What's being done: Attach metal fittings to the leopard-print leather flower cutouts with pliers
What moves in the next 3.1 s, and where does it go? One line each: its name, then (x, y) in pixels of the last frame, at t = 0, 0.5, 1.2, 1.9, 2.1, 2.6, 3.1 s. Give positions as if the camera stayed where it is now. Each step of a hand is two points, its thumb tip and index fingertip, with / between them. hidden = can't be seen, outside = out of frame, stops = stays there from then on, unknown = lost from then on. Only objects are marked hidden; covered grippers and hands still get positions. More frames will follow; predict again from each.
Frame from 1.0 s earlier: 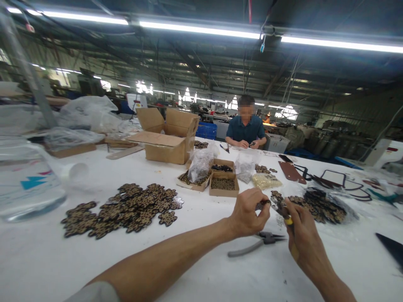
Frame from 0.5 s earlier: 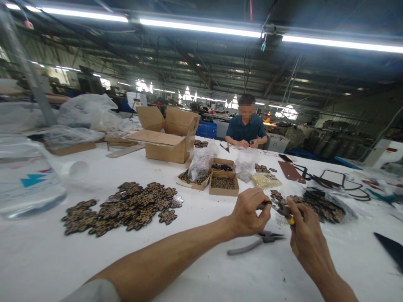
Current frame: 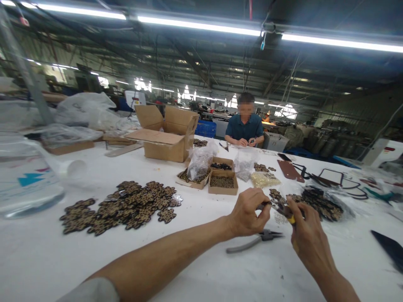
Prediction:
yellow-handled pliers: (290, 217) (291, 217) (294, 220) (298, 222) (298, 223) (297, 219) (313, 220)
leopard-print leather flower cutout: (265, 204) (266, 205) (268, 207) (271, 210) (271, 211) (270, 209) hidden
left hand: (270, 208)/(271, 207) (271, 210)/(272, 208) (273, 212)/(274, 210) (275, 217)/(277, 215) stops
right hand: (300, 225)/(289, 199) (301, 224)/(290, 200) (299, 222)/(293, 208) (301, 220)/(297, 212) (300, 221)/(296, 213) (300, 224)/(296, 202) (305, 215)/(308, 205)

